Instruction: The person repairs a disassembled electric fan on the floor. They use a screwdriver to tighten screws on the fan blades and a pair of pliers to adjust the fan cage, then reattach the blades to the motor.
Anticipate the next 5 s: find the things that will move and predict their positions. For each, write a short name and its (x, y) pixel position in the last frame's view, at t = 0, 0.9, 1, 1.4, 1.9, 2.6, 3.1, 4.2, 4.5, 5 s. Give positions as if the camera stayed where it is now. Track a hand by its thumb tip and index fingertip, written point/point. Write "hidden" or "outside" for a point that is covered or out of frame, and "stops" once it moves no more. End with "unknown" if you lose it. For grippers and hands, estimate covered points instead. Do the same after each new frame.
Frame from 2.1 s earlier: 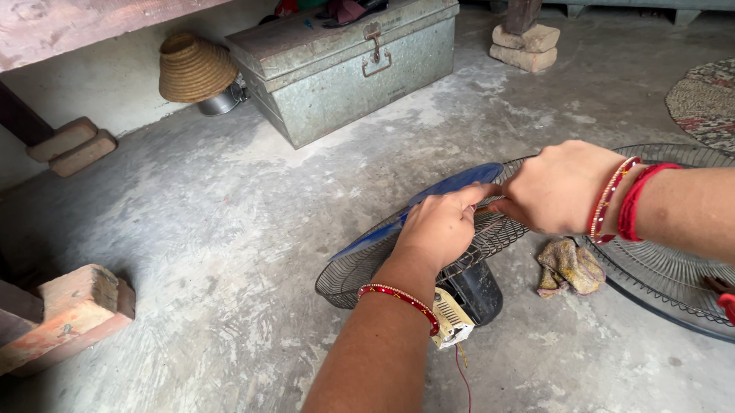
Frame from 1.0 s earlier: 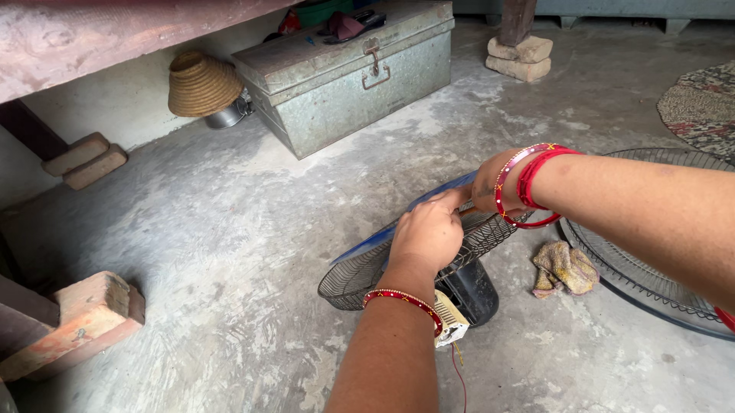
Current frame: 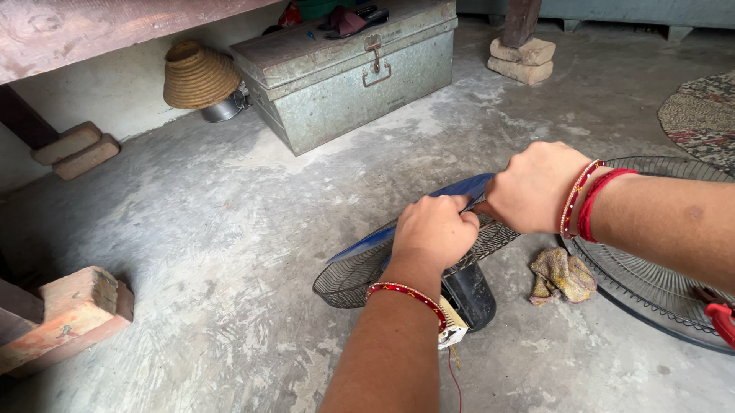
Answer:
left hand: (465, 214)/(468, 206) (457, 212)/(470, 189) (462, 213)/(473, 190) (472, 213)/(476, 196) (457, 207)/(475, 170) (456, 205)/(478, 174) (457, 204)/(481, 173) stops
right hand: (493, 212)/(518, 207) (473, 211)/(491, 193) (470, 210)/(481, 182) (475, 213)/(507, 203) (487, 197)/(521, 198) (483, 200)/(517, 202) (481, 199)/(519, 205) (480, 199)/(525, 204) (483, 200)/(526, 201) (488, 201)/(528, 208)

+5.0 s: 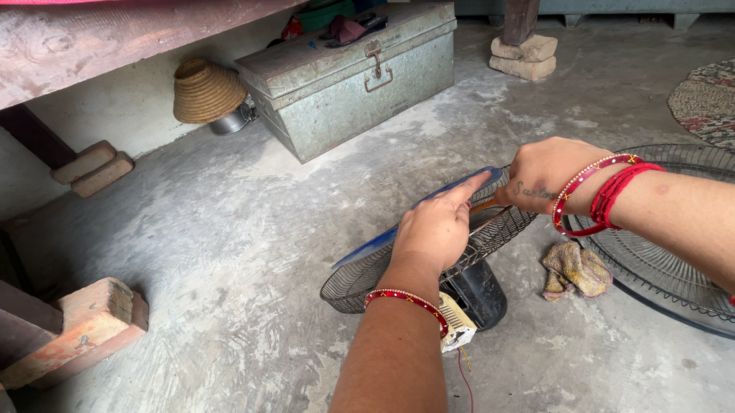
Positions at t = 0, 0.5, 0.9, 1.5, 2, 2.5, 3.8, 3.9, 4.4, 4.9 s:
left hand: (463, 202)/(486, 171) (463, 202)/(486, 170) (463, 202)/(486, 170) (462, 208)/(483, 174) (460, 211)/(478, 189) (472, 213)/(480, 197) (468, 217)/(479, 201) (473, 219)/(478, 202) (479, 213)/(483, 200) (455, 211)/(486, 187)
right hand: (490, 200)/(533, 205) (492, 201)/(533, 203) (494, 200)/(532, 206) (486, 205)/(496, 200) (485, 215)/(502, 213) (485, 210)/(506, 207) (489, 206)/(482, 187) (481, 210)/(476, 186) (492, 205)/(546, 224) (494, 215)/(506, 207)

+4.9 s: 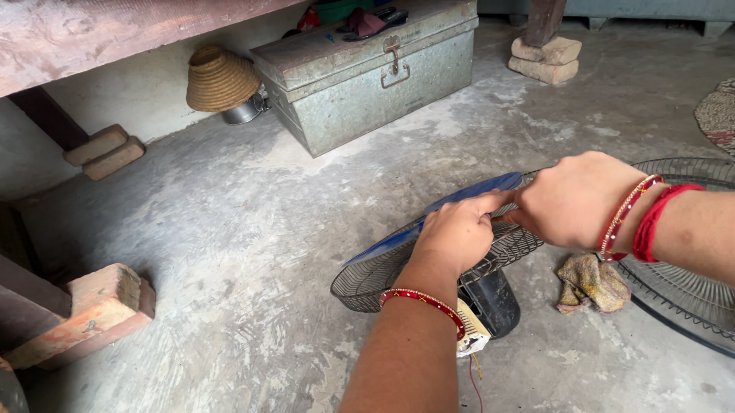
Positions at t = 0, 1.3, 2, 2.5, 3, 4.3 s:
electric fan with blue blades: (446, 250) (442, 250) (441, 249) (446, 246) (446, 241) (397, 312)
orange screwdriver with dark green handle: hidden (504, 214) (509, 217) (544, 205) (624, 162) (633, 339)
left hand: (478, 215)/(511, 192) (481, 216)/(506, 202) (479, 216)/(507, 198) (484, 210)/(495, 199) (553, 218)/(545, 174) (651, 391)/(638, 353)
right hand: (519, 222)/(531, 214) (510, 192)/(538, 205) (524, 207)/(530, 205) (553, 197)/(580, 185) (663, 146)/(682, 152) (641, 381)/(639, 375)

